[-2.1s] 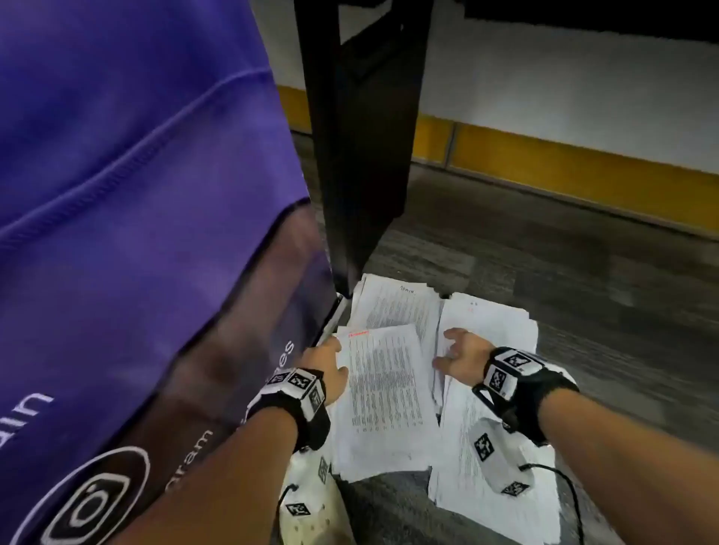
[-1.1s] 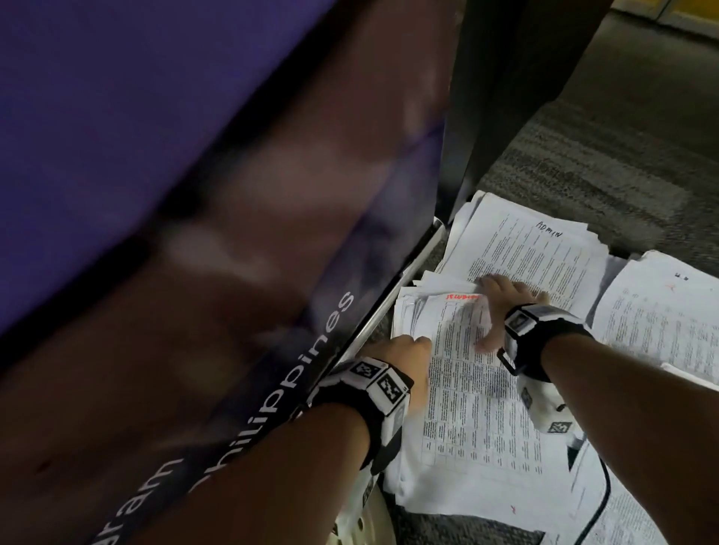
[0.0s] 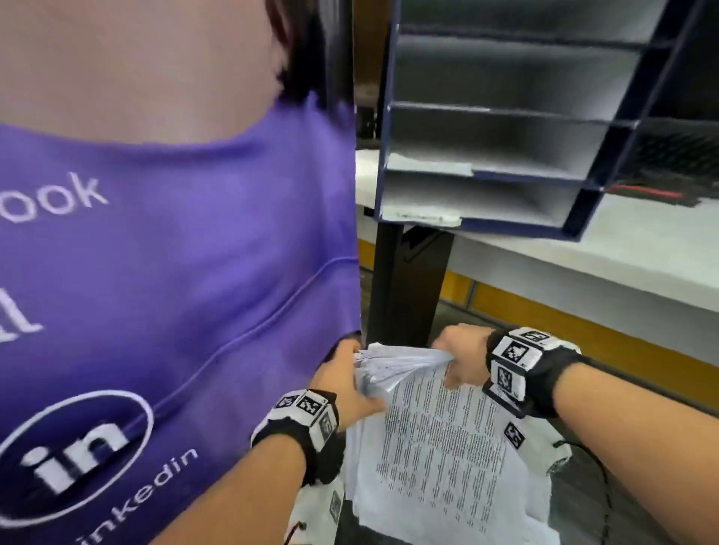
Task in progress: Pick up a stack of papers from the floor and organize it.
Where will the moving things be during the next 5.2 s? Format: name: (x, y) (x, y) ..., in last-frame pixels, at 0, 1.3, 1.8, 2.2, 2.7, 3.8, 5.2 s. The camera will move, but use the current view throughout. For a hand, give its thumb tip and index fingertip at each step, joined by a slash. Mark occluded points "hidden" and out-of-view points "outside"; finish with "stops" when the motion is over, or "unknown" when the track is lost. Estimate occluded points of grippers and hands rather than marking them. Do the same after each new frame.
stack of printed papers with red heading: (438, 444) outside outside outside outside outside outside
left hand: (388, 403)/(364, 347) outside outside outside outside outside outside
right hand: (446, 385)/(436, 376) outside outside outside outside outside outside

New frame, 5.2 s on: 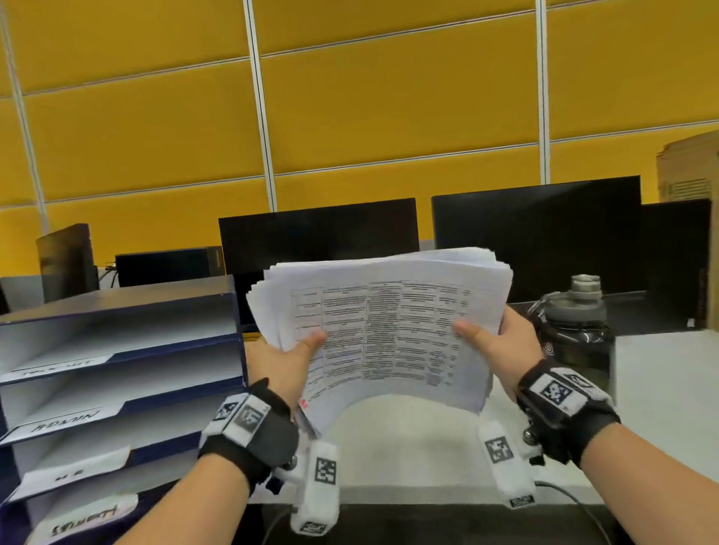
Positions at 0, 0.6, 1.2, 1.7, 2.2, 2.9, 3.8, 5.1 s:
stack of printed papers with red heading: (384, 331) (387, 380) (384, 383) (387, 387) (384, 390) (389, 339) (397, 359) (394, 372)
left hand: (324, 335)/(311, 323) (335, 367)/(307, 340) (331, 350)/(308, 307) (330, 349)/(314, 315) (310, 342)/(310, 326) (310, 340)/(293, 328) (334, 360)/(321, 340) (326, 334)/(333, 323)
right hand: (453, 327)/(462, 310) (457, 360)/(472, 321) (455, 342)/(454, 298) (456, 348)/(456, 309) (432, 347)/(419, 297) (443, 317)/(440, 304) (441, 368)/(443, 338) (443, 377)/(441, 347)

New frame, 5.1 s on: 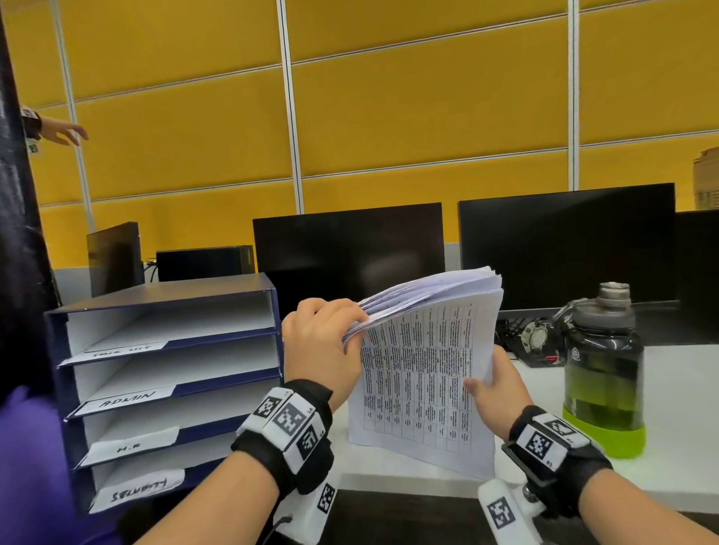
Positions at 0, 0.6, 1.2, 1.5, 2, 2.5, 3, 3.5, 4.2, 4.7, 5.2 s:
stack of printed papers with red heading: (422, 369) (425, 365) (416, 358) (413, 355) (420, 368) (419, 369) (427, 360) (423, 352) (404, 366) (425, 352) (417, 344)
left hand: (361, 330)/(367, 320) (376, 330)/(374, 302) (388, 312)/(358, 291) (354, 310)/(332, 292) (367, 326)/(341, 297) (342, 334)/(344, 303) (360, 339)/(350, 306) (331, 322)/(333, 306) (315, 335)/(305, 326) (363, 322)/(352, 307) (361, 320)/(344, 317)
right hand: (468, 376)/(467, 348) (474, 384)/(471, 345) (457, 356)/(464, 342) (482, 356)/(487, 346) (474, 362)/(476, 350) (475, 364)/(476, 351) (483, 355)/(484, 341) (508, 350)/(515, 341) (514, 326)/(521, 321) (484, 329)/(484, 321) (493, 321)/(458, 315)

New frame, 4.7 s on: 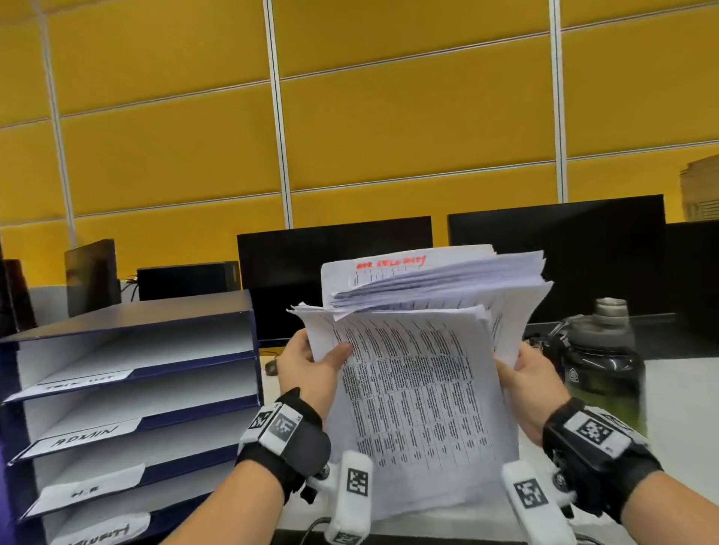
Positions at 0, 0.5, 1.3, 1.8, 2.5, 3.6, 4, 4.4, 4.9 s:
stack of printed papers with red heading: (413, 376) (405, 368) (414, 383) (411, 376) (412, 383) (415, 379) (415, 378) (422, 380) (437, 384)
left hand: (347, 345)/(335, 329) (347, 342)/(328, 339) (369, 347)/(341, 333) (363, 352)/(333, 334) (359, 328)/(358, 323) (316, 318)/(317, 319) (302, 322)/(304, 331) (312, 323)/(299, 311) (337, 322)/(335, 326)
right hand: (476, 351)/(476, 342) (484, 345)/(448, 336) (460, 369)/(464, 335) (452, 365)/(465, 323) (459, 367)/(466, 334) (468, 358)/(464, 336) (471, 358)/(471, 339) (479, 359)/(478, 338) (494, 360)/(495, 339)

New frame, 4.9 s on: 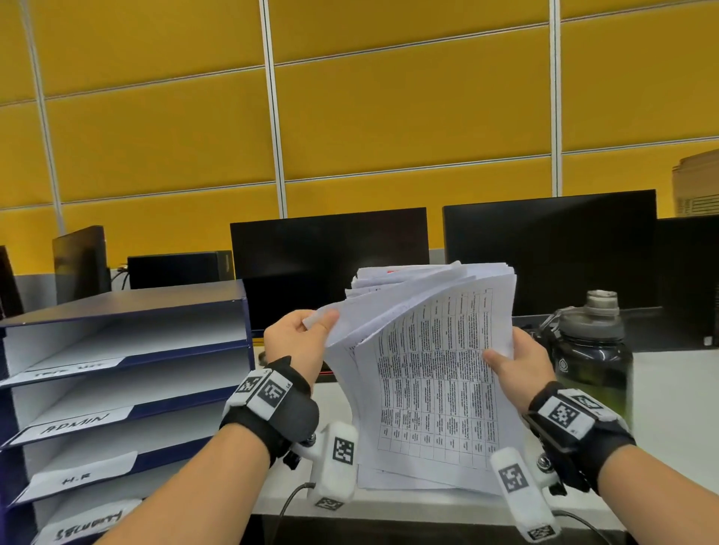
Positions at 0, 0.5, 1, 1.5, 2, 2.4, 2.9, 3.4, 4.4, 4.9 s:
stack of printed papers with red heading: (429, 373) (429, 388) (429, 364) (440, 347) (477, 335) (414, 364) (426, 380) (424, 321) (417, 363) (413, 367)
left hand: (330, 311)/(328, 315) (321, 321)/(327, 331) (277, 302)/(285, 306) (252, 286)/(266, 292) (244, 285)/(261, 297) (304, 288)/(317, 280) (345, 339)/(349, 320) (352, 285)/(342, 273) (377, 309)/(338, 295) (363, 302)/(338, 291)
right hand: (486, 350)/(488, 329) (490, 354)/(490, 333) (512, 349)/(512, 333) (528, 333)/(527, 314) (537, 320)/(534, 300) (478, 336)/(479, 318) (484, 353)/(484, 336) (482, 308)/(488, 287) (449, 333)/(466, 295) (448, 331)/(453, 300)

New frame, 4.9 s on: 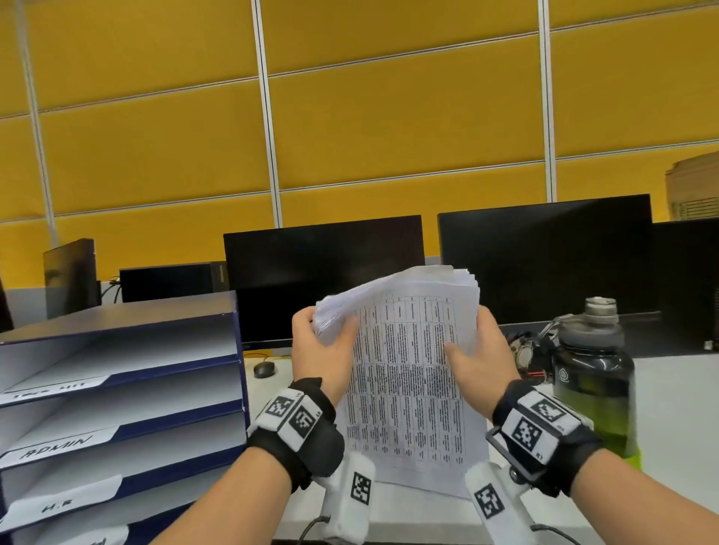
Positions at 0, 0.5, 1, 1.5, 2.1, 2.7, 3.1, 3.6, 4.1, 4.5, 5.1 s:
stack of printed papers with red heading: (409, 380) (408, 381) (407, 386) (411, 388) (410, 389) (411, 389) (409, 391) (402, 383) (396, 378) stops
left hand: (357, 313)/(331, 302) (362, 301)/(304, 284) (361, 307)/(329, 290) (355, 308)/(337, 304) (353, 309)/(343, 307) (357, 308)/(345, 308) (341, 306)/(338, 300) (352, 331)/(337, 336) (349, 358)/(326, 363) (341, 363)/(321, 353) (331, 335)/(312, 305)
right hand: (444, 341)/(448, 310) (445, 334)/(477, 259) (440, 316)/(430, 268) (450, 282)/(455, 282) (455, 283)/(454, 287) (446, 292)/(455, 306) (437, 345)/(443, 316) (441, 361)/(447, 331) (433, 374)/(443, 338) (432, 379)/(441, 348) (438, 381)/(443, 350)

